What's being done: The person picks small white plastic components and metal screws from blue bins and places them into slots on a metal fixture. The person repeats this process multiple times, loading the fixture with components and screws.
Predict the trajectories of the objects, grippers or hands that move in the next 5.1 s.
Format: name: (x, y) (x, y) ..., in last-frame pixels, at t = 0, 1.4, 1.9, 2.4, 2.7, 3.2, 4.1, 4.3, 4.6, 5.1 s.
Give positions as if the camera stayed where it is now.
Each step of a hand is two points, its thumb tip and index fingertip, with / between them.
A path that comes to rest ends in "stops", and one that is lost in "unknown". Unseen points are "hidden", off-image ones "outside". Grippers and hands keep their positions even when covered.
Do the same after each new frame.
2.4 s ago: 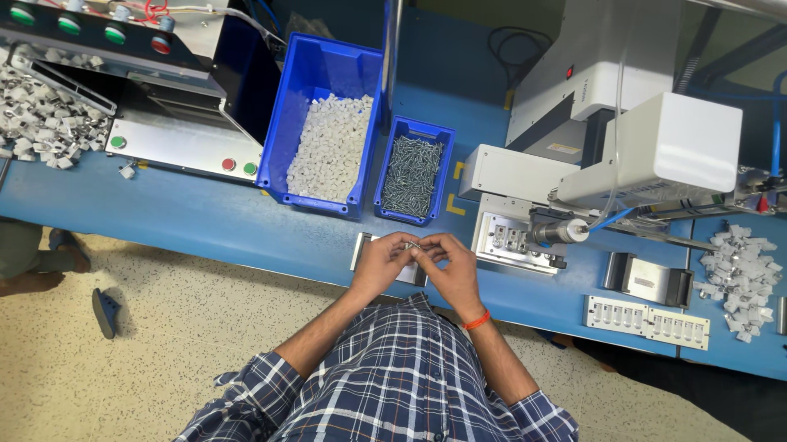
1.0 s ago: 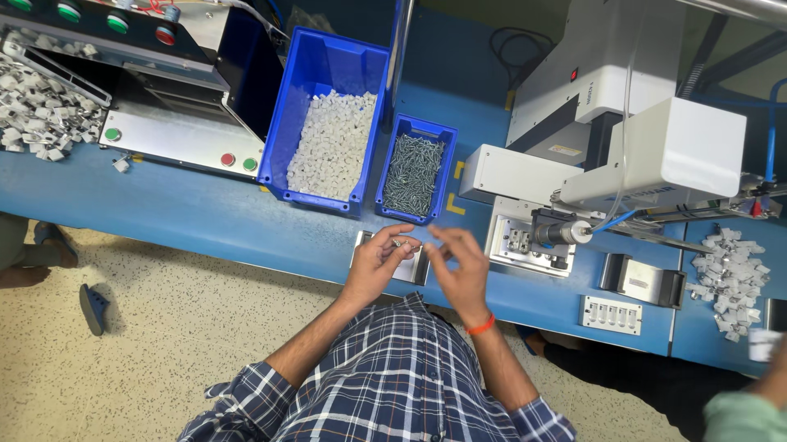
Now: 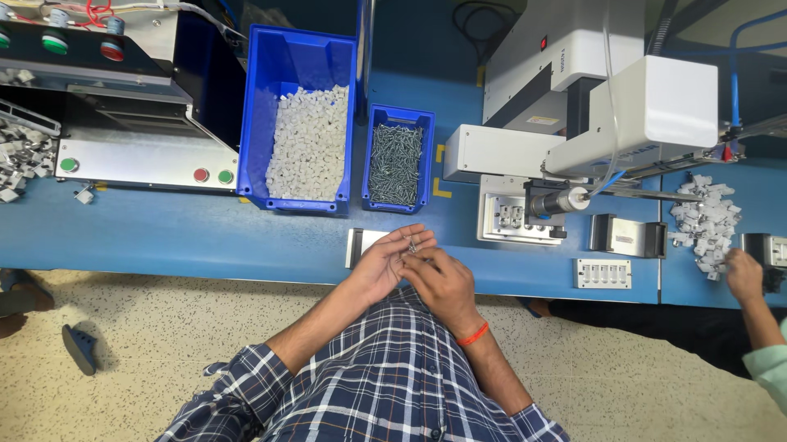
bunch of small metal screws: (411, 247) (447, 243) (473, 242) (474, 251) (479, 257) (471, 260) (468, 257) (466, 257) (466, 256) (482, 257)
left hand: (407, 237)/(422, 227) (439, 239)/(450, 233) (465, 241)/(471, 234) (470, 245)/(476, 244) (474, 246)/(479, 250) (467, 248)/(471, 255) (465, 246)/(470, 252) (462, 245)/(467, 252) (463, 244)/(467, 252) (478, 246)/(484, 252)
right hand: (404, 269)/(409, 258) (460, 254)/(464, 243) (495, 251)/(499, 245) (499, 260)/(499, 248) (506, 257)/(506, 247) (534, 221)/(538, 214) (530, 216)/(532, 221) (533, 219)/(536, 223) (530, 220)/(533, 218) (499, 258)/(499, 246)

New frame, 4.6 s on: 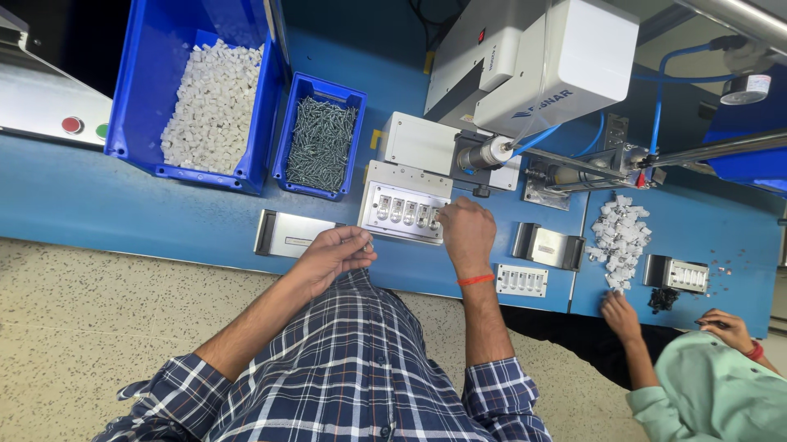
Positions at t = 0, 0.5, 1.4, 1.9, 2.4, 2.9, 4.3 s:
bunch of small metal screws: (368, 247) (385, 249) (364, 246) (375, 243) hidden hidden hidden
left hand: (364, 234)/(370, 242) (381, 238)/(388, 244) (365, 231)/(371, 236) (370, 232)/(377, 236) (364, 227)/(378, 230) (358, 236)/(372, 226) (348, 232)/(368, 219)
right hand: (440, 215)/(444, 213) (390, 254)/(393, 241) (428, 215)/(431, 212) (388, 245)/(390, 230) (408, 224)/(411, 216) (416, 210)/(418, 204) (406, 215)/(408, 207)

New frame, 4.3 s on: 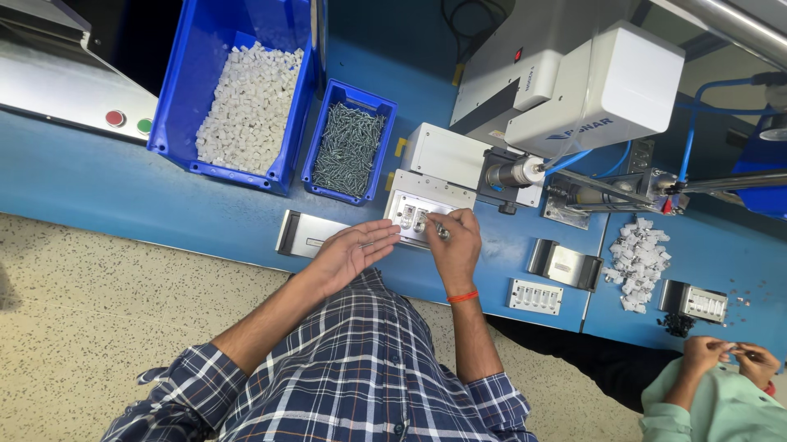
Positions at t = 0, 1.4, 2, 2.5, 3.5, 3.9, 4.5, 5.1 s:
slotted metal fixture plate: (428, 221) (428, 221) (428, 221) (428, 221) (320, 227) (304, 225) (306, 224) (296, 225)
left hand: (369, 235)/(389, 223) (387, 251)/(389, 197) (363, 235)/(366, 202) (353, 235)/(355, 205) (209, 189)/(202, 171) (261, 144)/(255, 113) (272, 153)/(262, 138) (245, 116)/(257, 118)
right hand: (427, 222)/(431, 214) (391, 257)/(389, 244) (412, 212)/(416, 207) (407, 206)/(411, 202) (326, 250)/(324, 203) (301, 246)/(302, 206) (298, 243)/(302, 206) (310, 247)/(319, 223)

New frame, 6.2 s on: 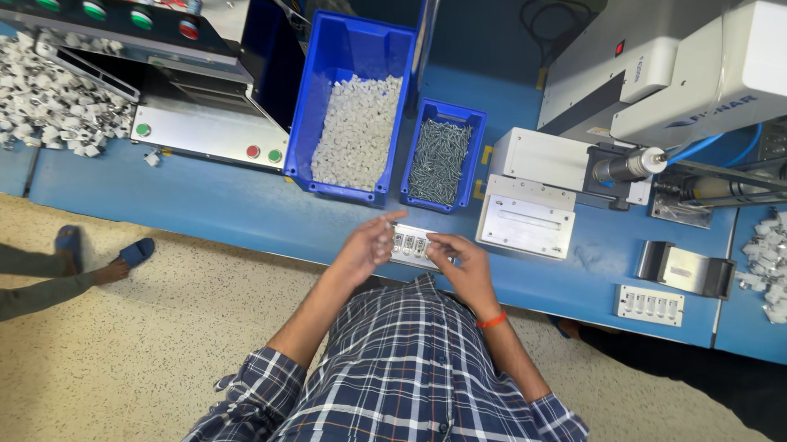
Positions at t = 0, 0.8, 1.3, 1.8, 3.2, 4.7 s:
handful of white plastic components: (380, 243) (390, 254) (387, 259) (387, 259) (388, 258) (403, 252)
left hand: (384, 217)/(402, 214) (390, 235)/(403, 245) (392, 254)/(400, 248) (391, 245)/(401, 245) (395, 243)/(405, 239) (409, 248)/(413, 242)
right hand: (429, 252)/(428, 236) (446, 252)/(445, 245) (444, 250)/(445, 246) (443, 250)/(444, 247) (440, 252)/(440, 245) (418, 251)/(418, 240)

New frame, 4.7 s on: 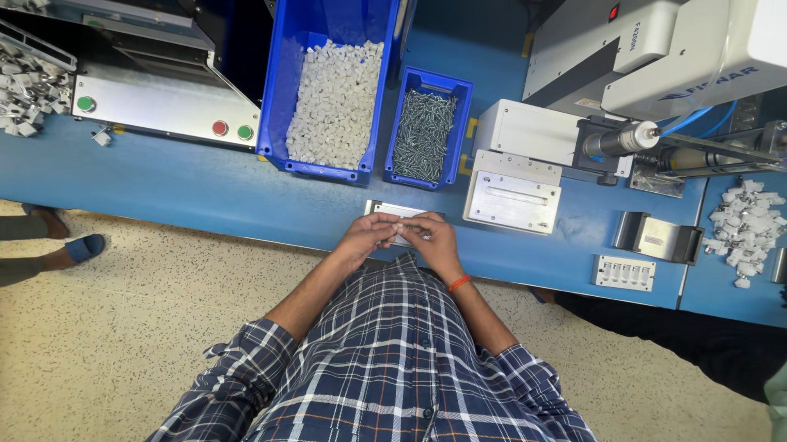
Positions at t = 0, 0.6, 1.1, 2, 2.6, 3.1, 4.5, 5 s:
left hand: (395, 227)/(398, 221) (380, 233)/(388, 224) (376, 225)/(384, 225) (392, 223)/(399, 220) (373, 226)/(382, 221) (370, 220)/(381, 214) (343, 156)/(337, 131) (350, 200)/(355, 189)

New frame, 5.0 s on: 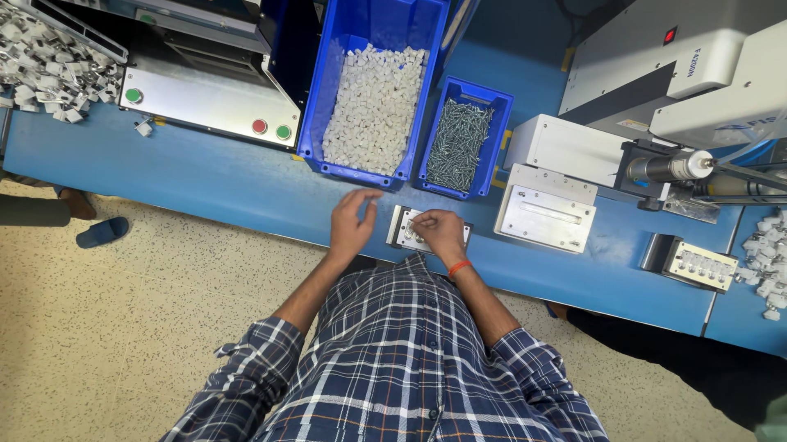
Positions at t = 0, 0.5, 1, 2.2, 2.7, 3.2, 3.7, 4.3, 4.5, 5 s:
slotted metal fixture plate: (428, 233) (428, 233) (427, 231) (443, 235) (438, 240) (430, 247) (441, 230) (449, 233) (435, 244) (596, 293)
handful of assembled white plastic and metal parts: hidden hidden (422, 229) (407, 221) (416, 217) (343, 195) (86, 67) hidden hidden hidden
left hand: (372, 202)/(377, 192) (391, 226)/(395, 213) (410, 230)/(409, 214) (396, 206)/(410, 210) (385, 198)/(409, 197) (321, 185)/(334, 176) (42, 75)/(66, 60) (358, 204)/(343, 196) (426, 244)/(406, 213) (443, 230)/(412, 195)
right hand: (413, 227)/(416, 222) (411, 225)/(418, 217) (434, 233)/(441, 220) (461, 245)/(466, 231) (416, 220)/(419, 201) (364, 225)/(361, 204) (432, 225)/(435, 216) (452, 256)/(456, 207) (450, 260)/(452, 235) (587, 304)/(601, 278)

